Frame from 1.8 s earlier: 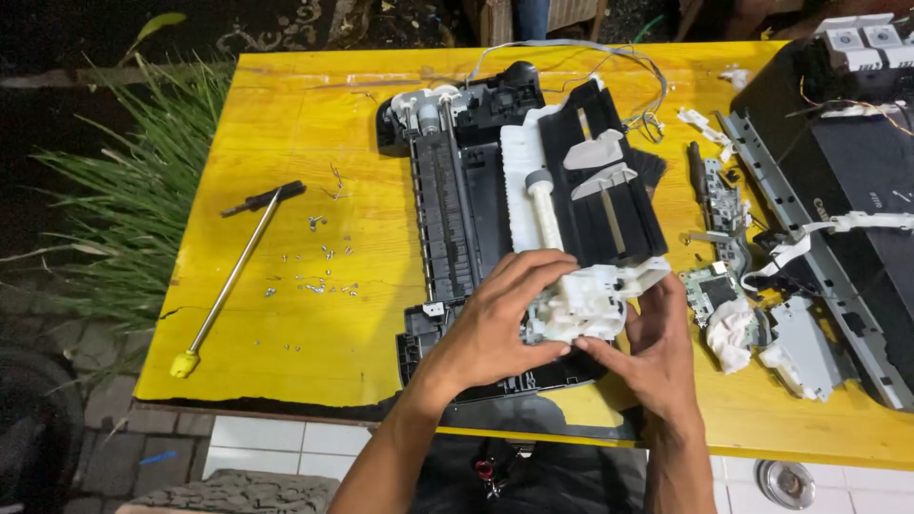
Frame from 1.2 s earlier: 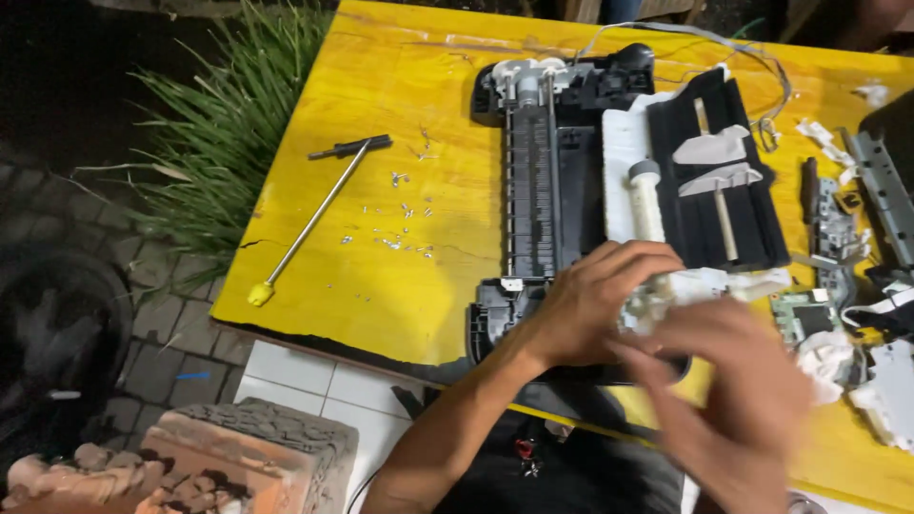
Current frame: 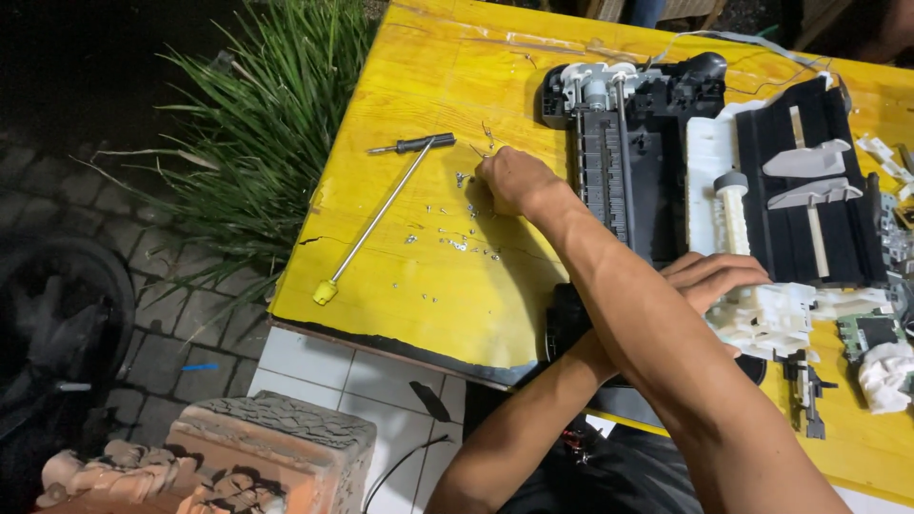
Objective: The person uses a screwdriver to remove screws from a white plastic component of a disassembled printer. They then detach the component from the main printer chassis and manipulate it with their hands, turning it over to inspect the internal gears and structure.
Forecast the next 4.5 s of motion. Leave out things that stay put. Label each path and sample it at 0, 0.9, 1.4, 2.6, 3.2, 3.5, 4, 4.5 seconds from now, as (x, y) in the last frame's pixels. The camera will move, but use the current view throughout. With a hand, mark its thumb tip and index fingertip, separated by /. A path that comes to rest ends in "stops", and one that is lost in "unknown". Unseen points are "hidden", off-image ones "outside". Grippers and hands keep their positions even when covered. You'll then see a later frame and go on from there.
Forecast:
black and white printer paper-feed assembly: (774, 221) (780, 223) (774, 222) (772, 223) (780, 222) (793, 226) (799, 235) (872, 236)
long yellow-handled screwdriver: (377, 218) (377, 218) (377, 218) (373, 219) (372, 233) (396, 248) (761, 383) outside
left hand: (743, 349)/(765, 279) (741, 350)/(768, 283) (740, 348)/(767, 282) (735, 355)/(765, 287) (737, 355)/(771, 286) (748, 357)/(782, 289) (775, 329)/(790, 293) (805, 364)/(828, 278)
right hand: (513, 192)/(497, 193) (515, 177)/(498, 187) (478, 174)/(500, 189) (425, 135)/(420, 140) (398, 114)/(390, 115) (417, 83)/(410, 83) (781, 203)/(741, 203) outside

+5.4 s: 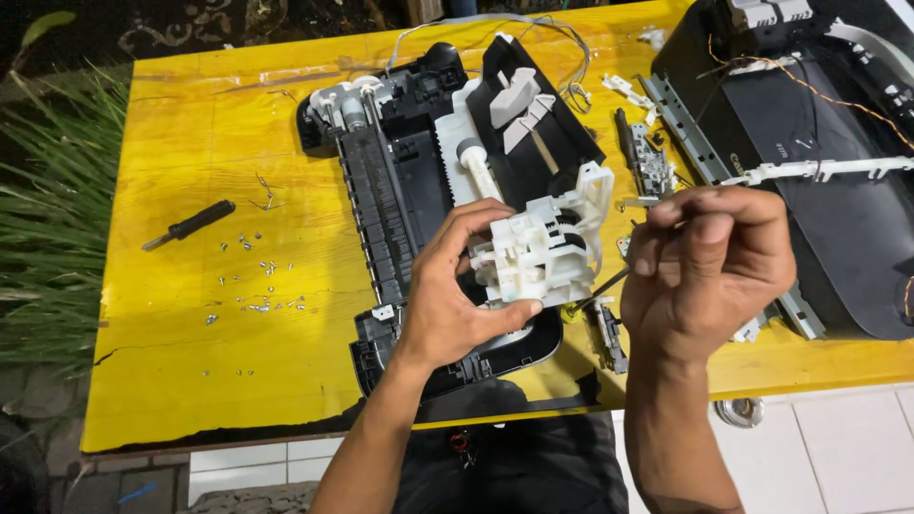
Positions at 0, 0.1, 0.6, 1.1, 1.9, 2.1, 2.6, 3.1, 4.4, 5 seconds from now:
black and white printer paper-feed assembly: (524, 183) (526, 180) (524, 178) (527, 177) (522, 176) (520, 177) (502, 174) (495, 170) (516, 195) (521, 205)
long yellow-handled screwdriver: (623, 274) (619, 270) (625, 266) (627, 266) (618, 266) (613, 270) (622, 259) (633, 363) (614, 416) (622, 437)
small silver screw: hidden hidden hidden hidden (687, 207) (672, 209) (691, 204) (610, 269) (532, 270) (532, 277)
left hand: (539, 303)/(512, 220) (539, 303)/(512, 219) (537, 303)/(510, 221) (540, 304)/(513, 221) (532, 305)/(505, 220) (529, 306)/(501, 219) (512, 304)/(478, 213) (495, 286)/(466, 201) (529, 315)/(501, 232) (539, 321)/(509, 243)
right hand: (714, 218)/(703, 214) (708, 211)/(685, 211) (709, 208)/(683, 215) (700, 207)/(671, 216) (685, 211)/(664, 205) (661, 220)/(645, 208) (637, 247)/(634, 234) (621, 344)/(639, 324) (565, 350)/(570, 336) (566, 354)/(571, 338)

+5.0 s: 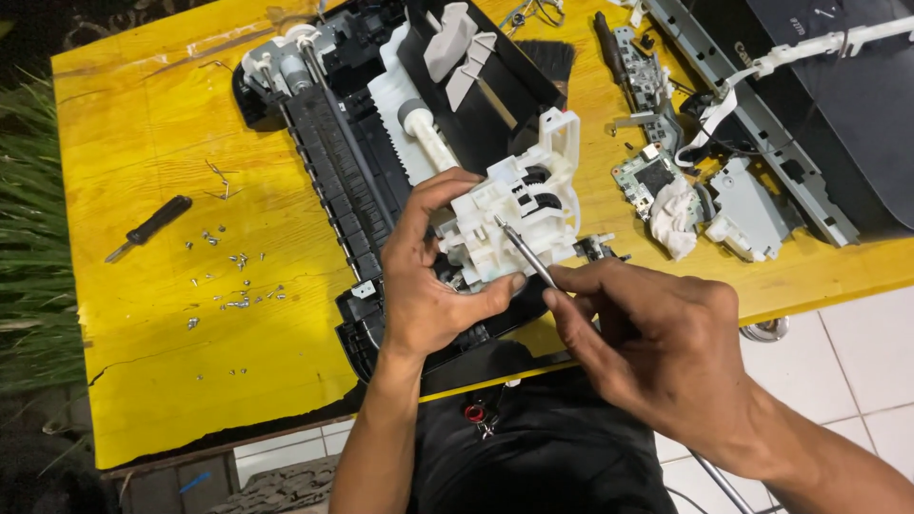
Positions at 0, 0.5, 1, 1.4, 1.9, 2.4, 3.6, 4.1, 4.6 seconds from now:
black and white printer paper-feed assembly: (480, 140) (484, 141) (453, 102) (448, 88) (462, 102) (463, 125) (458, 121) (456, 121) (462, 113)
long yellow-handled screwdriver: (633, 385) (641, 385) (640, 374) (622, 388) (618, 384) (618, 382) (615, 371) (629, 364) (655, 356)
small silver screw: (503, 224) (505, 223) (516, 233) (518, 242) (520, 252) (522, 261) (545, 233) (555, 222) (578, 211)
left hand: (521, 274)/(474, 188) (523, 274)/(480, 189) (527, 265)/(475, 195) (532, 274)/(481, 214) (515, 277)/(472, 209) (509, 268)/(461, 191) (514, 267)/(468, 191) stops
right hand: (553, 308)/(558, 288) (557, 306)/(554, 287) (563, 309)/(567, 308) (561, 324)/(557, 315) (558, 324)/(562, 325) (556, 323)/(552, 310) (566, 289)/(561, 221) (576, 281)/(566, 214) (610, 264)/(585, 210)

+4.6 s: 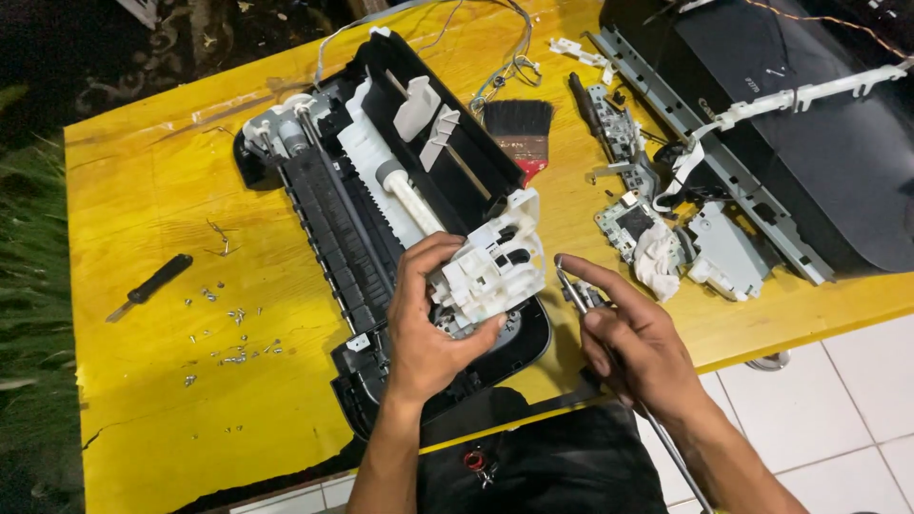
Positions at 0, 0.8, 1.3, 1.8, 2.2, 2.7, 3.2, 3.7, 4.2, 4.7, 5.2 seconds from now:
long yellow-handled screwdriver: (641, 404) (645, 401) (645, 397) (647, 371) (664, 322) (692, 237) (661, 200) (696, 211) (694, 200) (698, 203) (706, 201)
small silver screw: (558, 263) (561, 270) (560, 271) (577, 263) (649, 212) (739, 133) (707, 96) (749, 118) (753, 80) hidden hidden
right hand: (592, 313)/(566, 261) (596, 318)/(565, 273) (597, 318)/(566, 275) (618, 305)/(577, 266) (671, 282)/(617, 253) (712, 213)/(665, 183) (699, 159)/(639, 129) (855, 118)/(692, 113) (840, 52)/(704, 94) (785, 68)/(737, 92) (816, 83)/(744, 108)

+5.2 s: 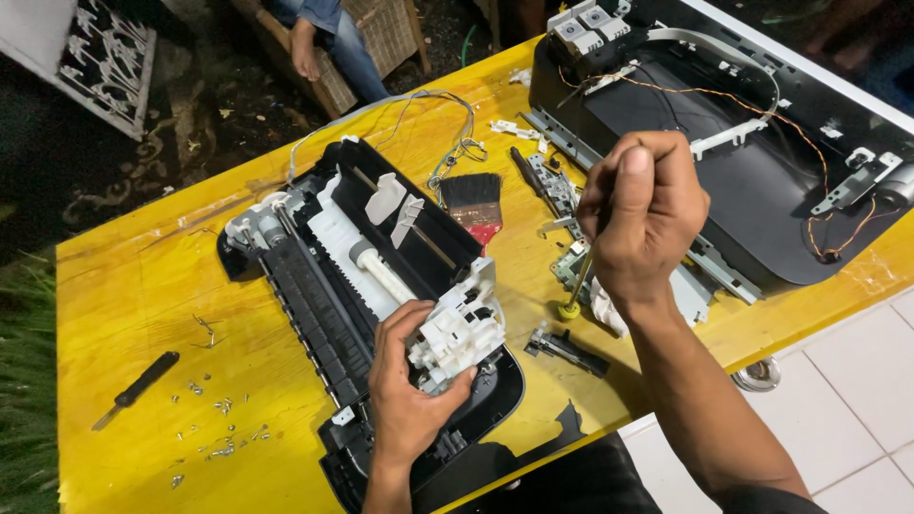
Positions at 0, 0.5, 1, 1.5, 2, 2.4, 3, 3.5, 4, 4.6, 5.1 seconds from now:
black and white printer paper-feed assembly: (411, 258) (410, 258) (410, 258) (411, 258) (411, 257) (412, 257) (410, 257) (408, 251) (387, 256) (388, 265) (399, 262)
long yellow-handled screwdriver: (593, 246) (591, 255) (620, 258) (619, 257) (622, 261) (624, 259) (618, 265) (610, 261) (558, 367) (520, 451) (527, 445)
small silver screw: hidden hidden hidden hidden (671, 177) (665, 183) (656, 193) (645, 196) (512, 278) (420, 334) (415, 335)
left hand: (471, 370)/(424, 314) (470, 371)/(424, 313) (472, 370)/(423, 314) (472, 371)/(423, 313) (471, 370)/(425, 313) (470, 369)/(426, 312) (471, 369)/(424, 312) (468, 365)/(414, 310) (448, 363)/(392, 306) (441, 363)/(393, 311) (449, 363)/(397, 311)
right hand: (639, 154)/(606, 173) (603, 165)/(586, 151) (661, 164)/(629, 183) (664, 166)/(630, 175) (654, 184)/(635, 183) (673, 176)/(634, 182) (642, 199)/(620, 195) (603, 263)/(590, 251) (546, 375)/(552, 343) (486, 419)/(485, 413) (480, 414)/(483, 407)

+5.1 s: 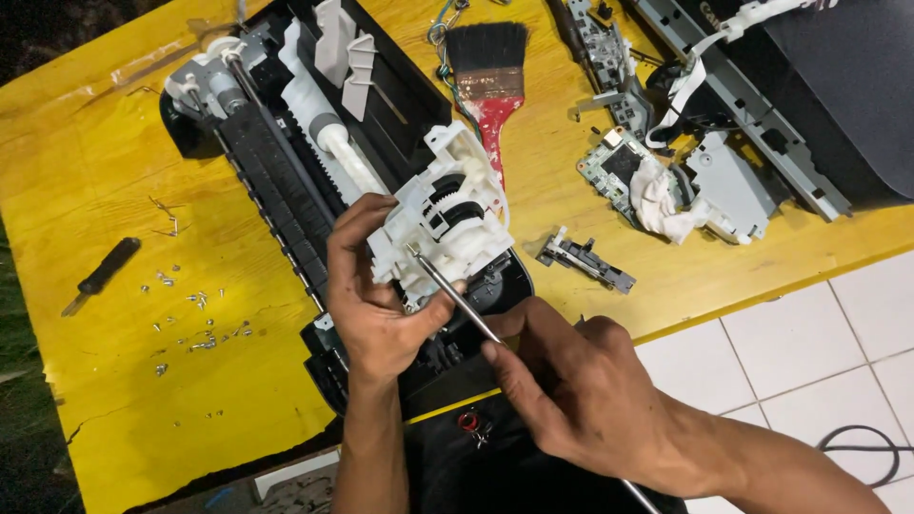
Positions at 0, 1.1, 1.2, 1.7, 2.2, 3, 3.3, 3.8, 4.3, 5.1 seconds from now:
black and white printer paper-feed assembly: (391, 148) (395, 141) (396, 141) (395, 138) (399, 140) (377, 122) (372, 119) (381, 119) (383, 120) (388, 124)
long yellow-handled screwdriver: (550, 395) (587, 388) (585, 391) (579, 390) (592, 394) (566, 424) (567, 423) (572, 425) (567, 422) (561, 432)
small silver screw: (413, 251) (448, 253) (449, 253) (454, 254) (461, 254) hidden hidden hidden hidden hidden
left hand: (456, 289)/(390, 217) (471, 284)/(411, 221) (473, 285)/(411, 223) (474, 284)/(415, 221) (478, 279)/(422, 219) (488, 305)/(426, 259) (488, 306)/(418, 258) (490, 307)/(425, 263) (494, 322)/(428, 263) (498, 318)/(434, 266)
right hand: (493, 355)/(497, 345) (520, 325)/(527, 360) (524, 323)/(503, 359) (513, 313)/(522, 343) (518, 308)/(505, 343) (514, 359)/(520, 404) (506, 374)/(515, 374) (498, 381)/(504, 369) (492, 382)/(497, 364) (506, 346)/(489, 394)

